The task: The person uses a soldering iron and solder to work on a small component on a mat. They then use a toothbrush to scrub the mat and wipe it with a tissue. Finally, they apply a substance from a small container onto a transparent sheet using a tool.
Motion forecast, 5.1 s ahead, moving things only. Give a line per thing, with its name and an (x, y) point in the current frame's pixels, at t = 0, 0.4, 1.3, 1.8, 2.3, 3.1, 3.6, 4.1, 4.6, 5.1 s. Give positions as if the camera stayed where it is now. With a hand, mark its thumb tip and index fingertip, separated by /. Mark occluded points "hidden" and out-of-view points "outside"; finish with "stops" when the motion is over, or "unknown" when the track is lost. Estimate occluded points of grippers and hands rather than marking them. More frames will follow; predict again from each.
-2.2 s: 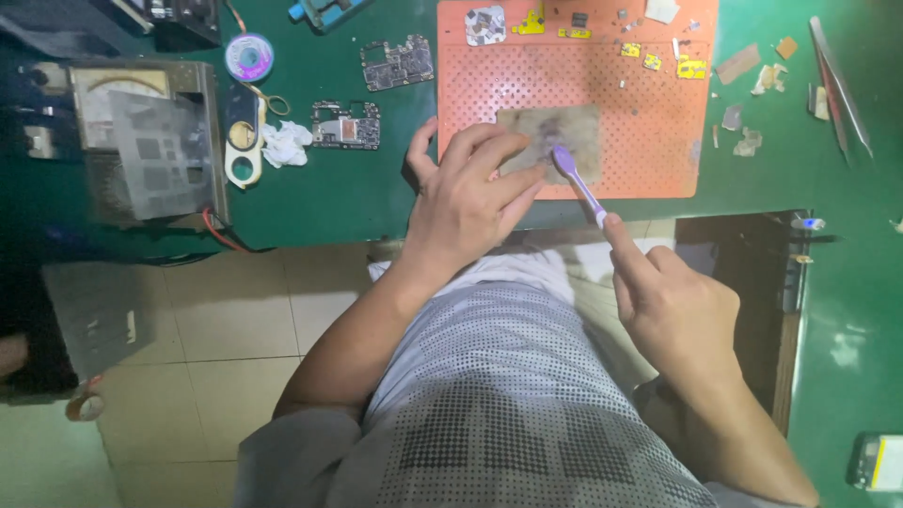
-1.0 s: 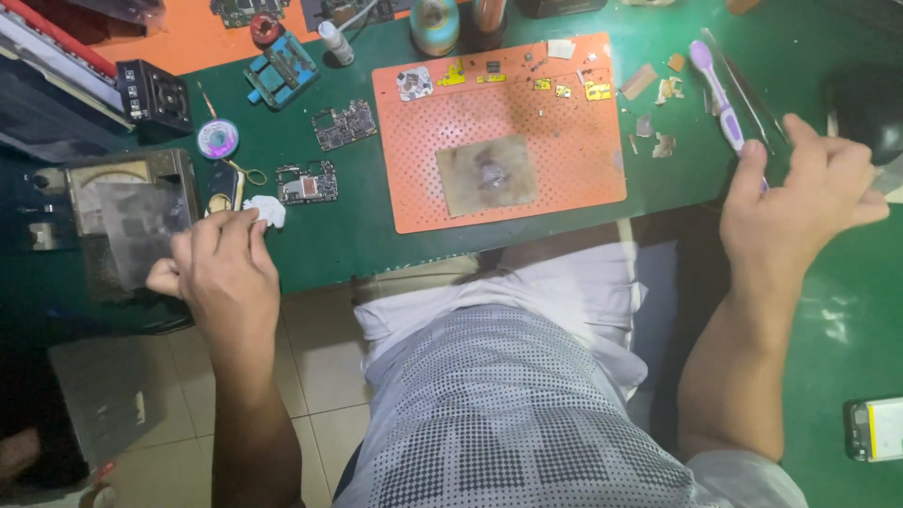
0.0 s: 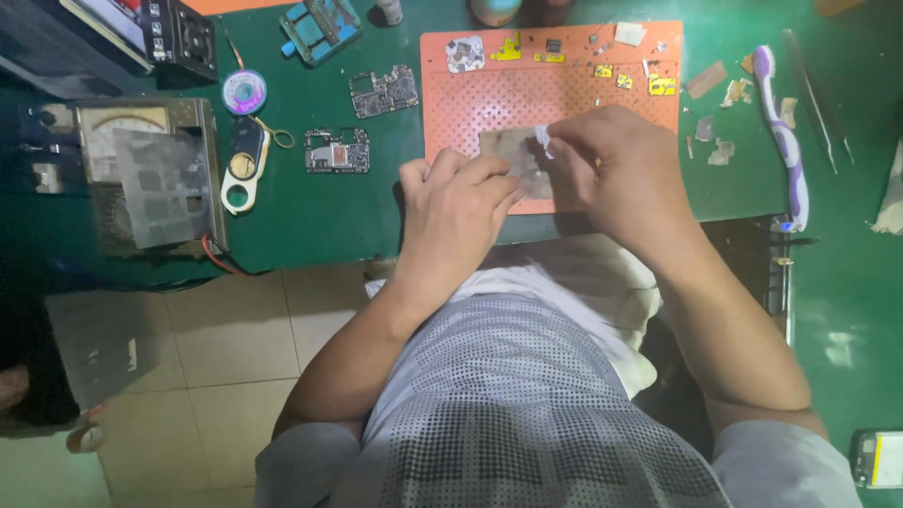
crumpled white tissue: (543, 138) (541, 162) (603, 202) (593, 193) (574, 193) (542, 219) (522, 172) (534, 183) (571, 186) (629, 169)
left hand: (523, 187)/(518, 191) (521, 190)/(518, 191) (540, 170)/(531, 169) (541, 168)/(527, 170) (515, 143)/(506, 152) (534, 156)/(520, 161) (494, 198)/(498, 184) (492, 198)/(496, 187) (513, 184)/(506, 182) (565, 188)/(545, 189)
right hand: (558, 144)/(551, 133) (555, 176)/(548, 167) (593, 206)/(599, 186) (595, 212)/(596, 185) (580, 209)/(577, 198) (544, 237)/(540, 227) (522, 187)/(517, 177) (535, 202)/(533, 190) (576, 198)/(571, 187) (624, 174)/(646, 150)

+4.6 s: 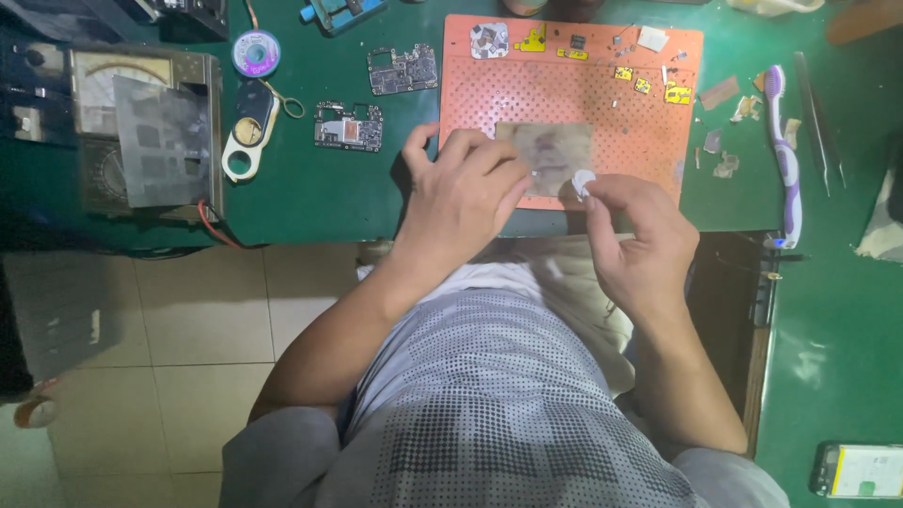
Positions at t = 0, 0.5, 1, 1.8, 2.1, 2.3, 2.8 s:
crumpled white tissue: (583, 183) (631, 172) (653, 181) stops
left hand: (527, 176)/(519, 174) (581, 183)/(560, 183) (880, 100)/(854, 26) (806, 83)/(766, 49) (806, 93)/(769, 67) (822, 91)/(778, 63) (810, 97)/(765, 67)
right hand: (588, 195)/(584, 184) (638, 175)/(663, 153) (882, 121)/(894, 105) (841, 95)/(858, 66) (836, 114)/(859, 88) (847, 118)/(860, 88) (835, 119)/(868, 92)

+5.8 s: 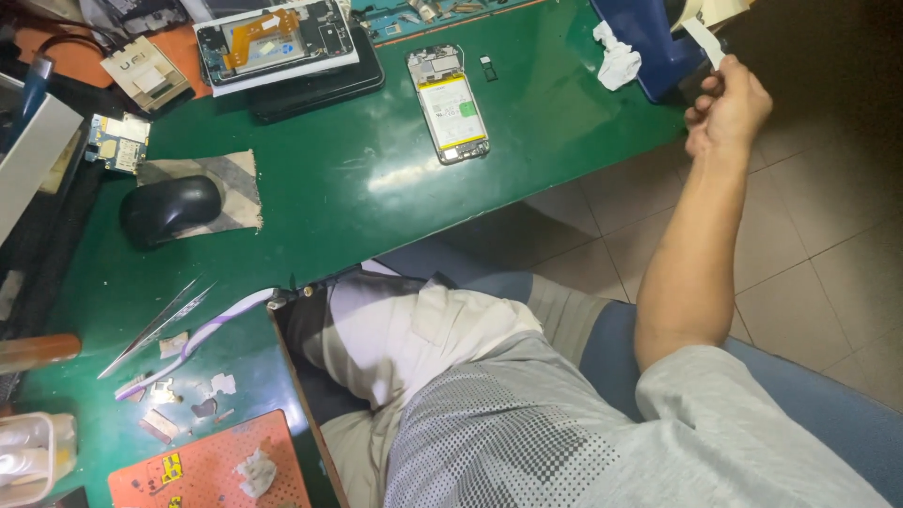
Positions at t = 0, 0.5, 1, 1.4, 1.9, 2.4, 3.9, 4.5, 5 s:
strip of white masking tape: (704, 41) (707, 51) (703, 51) outside outside outside outside outside outside
right hand: (723, 62)/(718, 70) (722, 85)/(719, 95) (677, 70)/(671, 90) outside outside outside outside outside outside

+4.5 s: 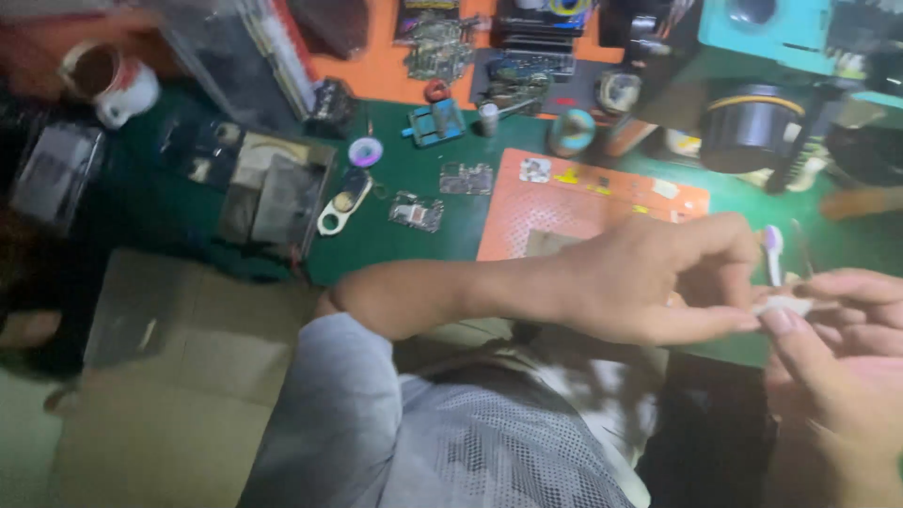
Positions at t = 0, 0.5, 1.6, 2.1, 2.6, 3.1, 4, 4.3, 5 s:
thin metal reballing stencil: (286, 202) (286, 202) (488, 292) (536, 333) (549, 346) stops
strip of white masking tape: (783, 305) (594, 309) (608, 348) (598, 344) (606, 351) hidden hidden hidden hidden
tiny black chip: (665, 303) (593, 314) (611, 351) (593, 344) hidden hidden hidden hidden hidden
left hand: (747, 321)/(738, 287) (568, 322)/(534, 296) (492, 288)/(472, 238) (554, 327)/(535, 310) (574, 342)/(557, 329) (573, 346)/(557, 332) stops
right hand: (771, 310)/(812, 282) (626, 318)/(629, 278) (631, 358)/(637, 330) (614, 355)/(615, 325) (608, 361)/(610, 335) (605, 365)/(605, 340) stops

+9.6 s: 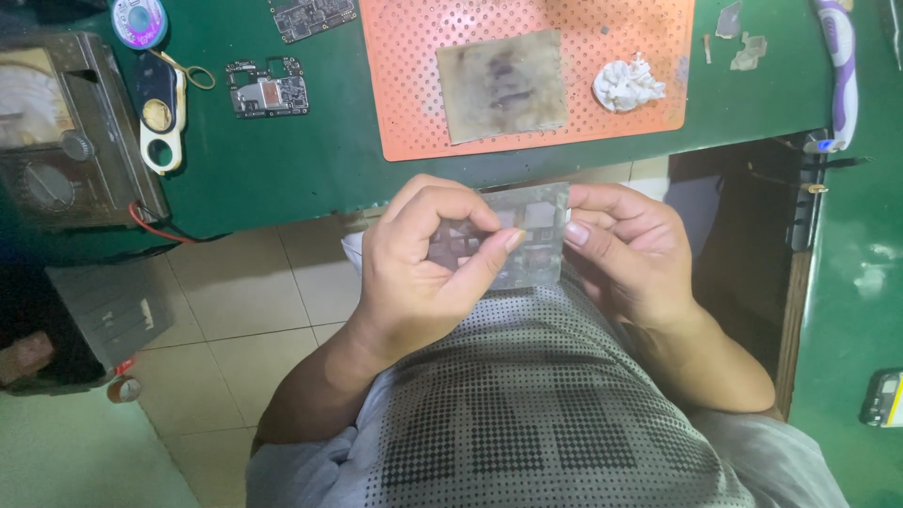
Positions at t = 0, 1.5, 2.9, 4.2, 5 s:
thin metal reballing stencil: (497, 236) (532, 316) (453, 184) (468, 92) (497, 129)
strip of white masking tape: hidden (556, 307) (506, 164) (535, 81) (524, 91)
left hand: (512, 230)/(490, 227) (546, 296)/(557, 253) (454, 199)/(461, 136) (493, 146)/(500, 116) (527, 40)/(539, 27)
right hand: (570, 232)/(563, 195) (568, 312)/(607, 284) (605, 157)/(616, 123) (563, 131)/(565, 114) (767, 22)/(778, 1)

